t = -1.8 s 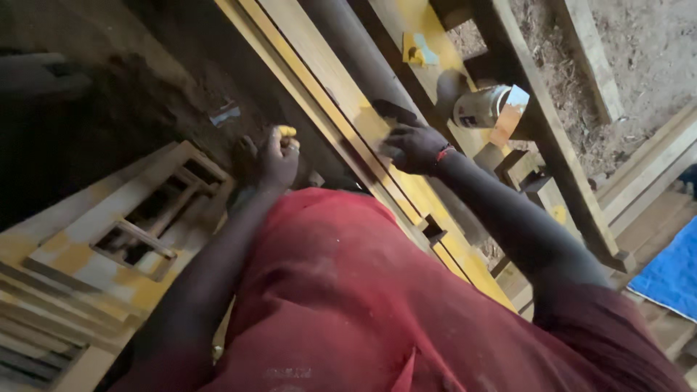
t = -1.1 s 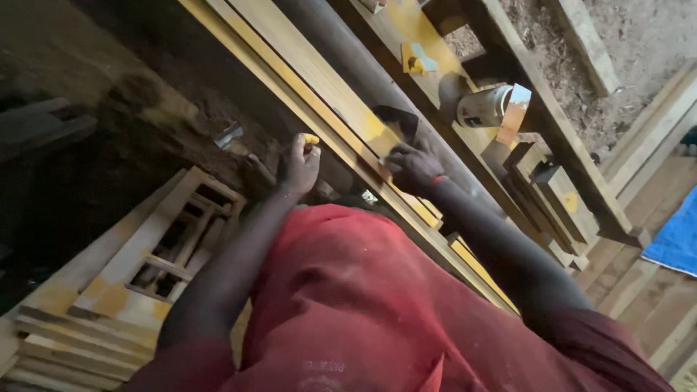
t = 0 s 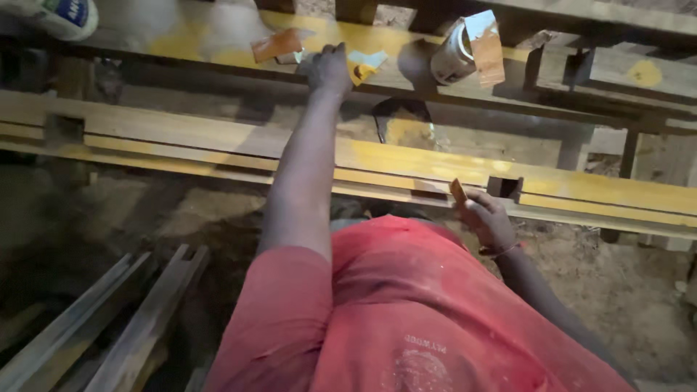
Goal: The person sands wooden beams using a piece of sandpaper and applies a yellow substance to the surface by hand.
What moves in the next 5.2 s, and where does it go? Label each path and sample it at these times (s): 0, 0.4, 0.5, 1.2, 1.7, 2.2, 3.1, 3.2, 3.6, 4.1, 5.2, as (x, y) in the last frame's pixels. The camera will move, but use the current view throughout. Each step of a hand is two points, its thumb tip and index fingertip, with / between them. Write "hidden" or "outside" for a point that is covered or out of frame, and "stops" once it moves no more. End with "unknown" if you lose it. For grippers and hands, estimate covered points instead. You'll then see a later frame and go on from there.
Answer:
orange-brown flat scraper card: (458, 194) (468, 188) (470, 185) (435, 125) (377, 147) (424, 139) (417, 151) (432, 147) (444, 144) (387, 145) (336, 169)
pale blue scrap with yellow putty: (365, 65) (362, 65) (360, 67) (400, 108) (369, 113) (372, 92) (366, 61) (357, 64) (357, 60) stops
left hand: (341, 61)/(341, 47) (337, 69)/(331, 60) (341, 67)/(332, 55) (386, 122)/(391, 121) (357, 125)/(363, 125) (351, 105)/(356, 105) (346, 74)/(344, 72) (340, 76)/(336, 73) (329, 59)/(328, 52) (294, 139)/(286, 127) (322, 213)/(318, 205)
right hand: (469, 202)/(460, 193) (472, 202)/(471, 185) (474, 198)/(474, 180) (433, 149)/(441, 122) (382, 166)/(379, 145) (447, 141)/(410, 126) (449, 147)/(405, 129) (460, 142)/(417, 121) (474, 133)/(436, 123) (401, 129)/(376, 134) (349, 166)/(329, 174)

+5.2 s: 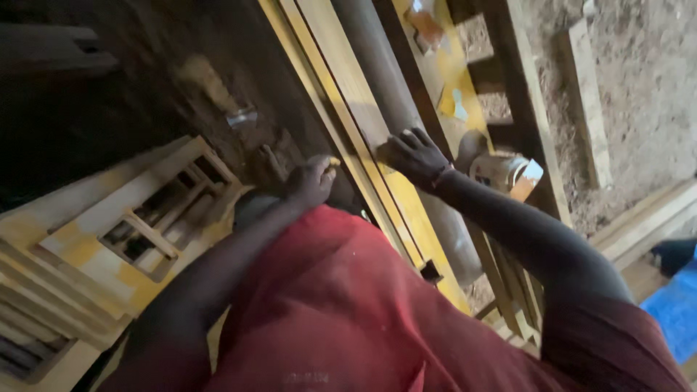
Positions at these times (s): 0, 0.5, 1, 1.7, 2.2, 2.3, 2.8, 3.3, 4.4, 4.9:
orange-brown flat scraper card: (386, 152) (384, 137) (367, 113) (354, 69) (339, 53) (342, 46) (334, 77) (363, 137) (420, 198) (434, 189)
left hand: (332, 168)/(334, 159) (323, 178)/(326, 169) (325, 173)/(328, 164) (309, 158)/(310, 149) (296, 153)/(298, 145) (296, 150)/(297, 142) (295, 149)/(296, 140) (305, 148)/(305, 140) (366, 162)/(369, 156) (372, 165)/(380, 160)
right hand: (395, 160)/(378, 149) (389, 150)/(375, 140) (381, 129)/(366, 120) (370, 83)/(350, 76) (354, 63)/(337, 59) (347, 54)/(338, 49) (339, 83)/(333, 78) (368, 150)/(362, 141) (428, 200)/(422, 196) (443, 198)/(437, 188)

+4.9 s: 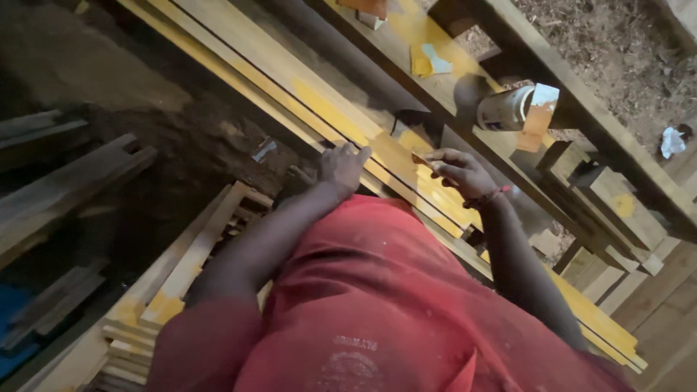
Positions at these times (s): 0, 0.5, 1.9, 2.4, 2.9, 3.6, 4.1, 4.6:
orange-brown flat scraper card: (425, 162) (446, 142) (398, 111) (369, 127) (364, 109) (334, 91) (312, 53) (299, 50)
left hand: (358, 162)/(365, 153) (385, 187)/(393, 177) (324, 142)/(324, 151) (341, 167)/(332, 178) (335, 170)/(323, 181) (302, 153)/(291, 164) (277, 148)/(268, 159) (274, 143)/(266, 153)
right hand: (437, 168)/(428, 160) (469, 136)/(435, 132) (422, 129)/(403, 115) (387, 133)/(373, 133) (370, 118)/(355, 111) (347, 95)/(332, 94) (320, 70)/(308, 67) (308, 58)/(288, 53)

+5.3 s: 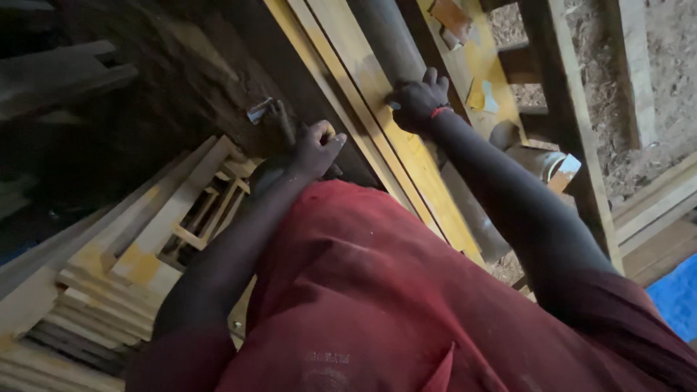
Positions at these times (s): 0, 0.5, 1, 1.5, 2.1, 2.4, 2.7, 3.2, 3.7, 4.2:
orange-brown flat scraper card: (392, 100) (414, 139) (434, 159) (453, 193) (487, 257) (488, 276) (484, 280) (507, 257) (511, 275) (491, 266)
left hand: (344, 136)/(329, 143) (362, 146)/(347, 152) (387, 160)/(373, 164) (413, 167)/(402, 174) (440, 162)/(454, 140) (454, 200)/(462, 195) (481, 237)/(493, 235) (448, 188)/(449, 187) (438, 170)/(436, 159) (439, 216)/(434, 209)
right hand: (397, 110)/(387, 105) (422, 151)/(410, 147) (438, 179)/(427, 174) (453, 216)/(446, 212) (502, 262)/(480, 246) (503, 282)/(482, 259) (503, 290)/(487, 267) (525, 270)/(511, 247) (527, 290)/(513, 269) (513, 277)/(496, 256)

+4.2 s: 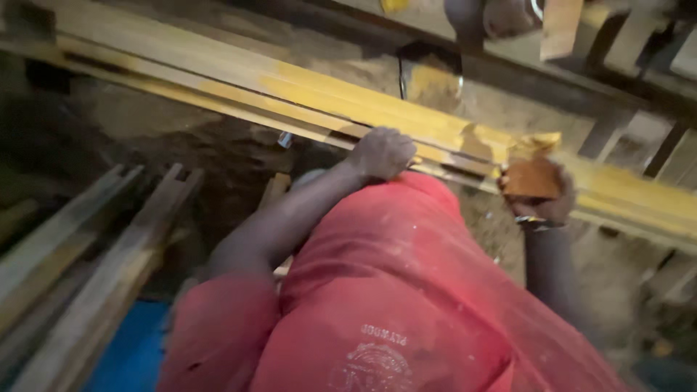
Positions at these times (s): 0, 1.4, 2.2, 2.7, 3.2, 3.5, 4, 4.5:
orange-brown flat scraper card: (531, 169) (316, 100) (221, 92) (214, 82) (184, 55) (167, 63) (123, 45) (96, 13)
left hand: (410, 160)/(401, 156) (246, 127)/(245, 122) (233, 170)/(232, 166) (228, 166)/(228, 161) (227, 161)/(227, 157) (222, 155)/(221, 152) (210, 145)/(208, 141) (166, 138)/(168, 133)
right hand: (566, 169)/(535, 152) (311, 90)/(302, 86) (241, 95)/(230, 104) (218, 82)/(199, 87) (204, 70)/(204, 67) (187, 67)/(176, 77) (146, 59)/(138, 64) (111, 16)/(111, 28)

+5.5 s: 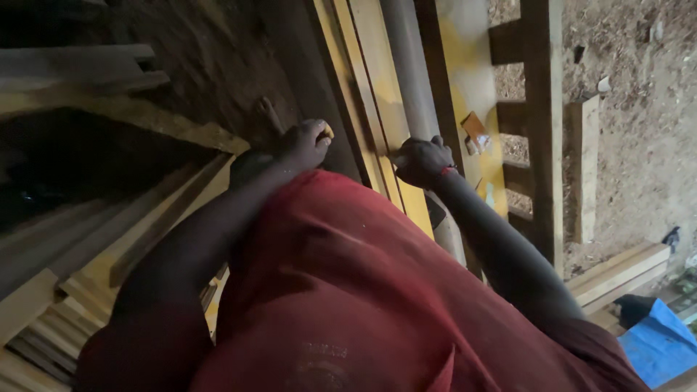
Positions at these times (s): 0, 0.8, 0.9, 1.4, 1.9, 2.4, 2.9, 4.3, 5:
orange-brown flat scraper card: (394, 158) (458, 250) (460, 267) (451, 287) (462, 228) (427, 93) (408, 42) (401, 7) outside
left hand: (328, 138)/(327, 134) (383, 127)/(393, 99) (391, 127)/(399, 97) (412, 215)/(419, 205) (397, 165)/(404, 138) (334, 37)/outside (317, 24)/(322, 3) (303, 108)/(304, 98) (295, 84)/(295, 73)
right hand: (399, 165)/(391, 158) (462, 253)/(448, 241) (465, 258)/(452, 246) (469, 296)/(457, 271) (485, 237)/(464, 209) (446, 90)/(422, 79) (414, 60)/(401, 46) (402, 21)/(385, 26) outside

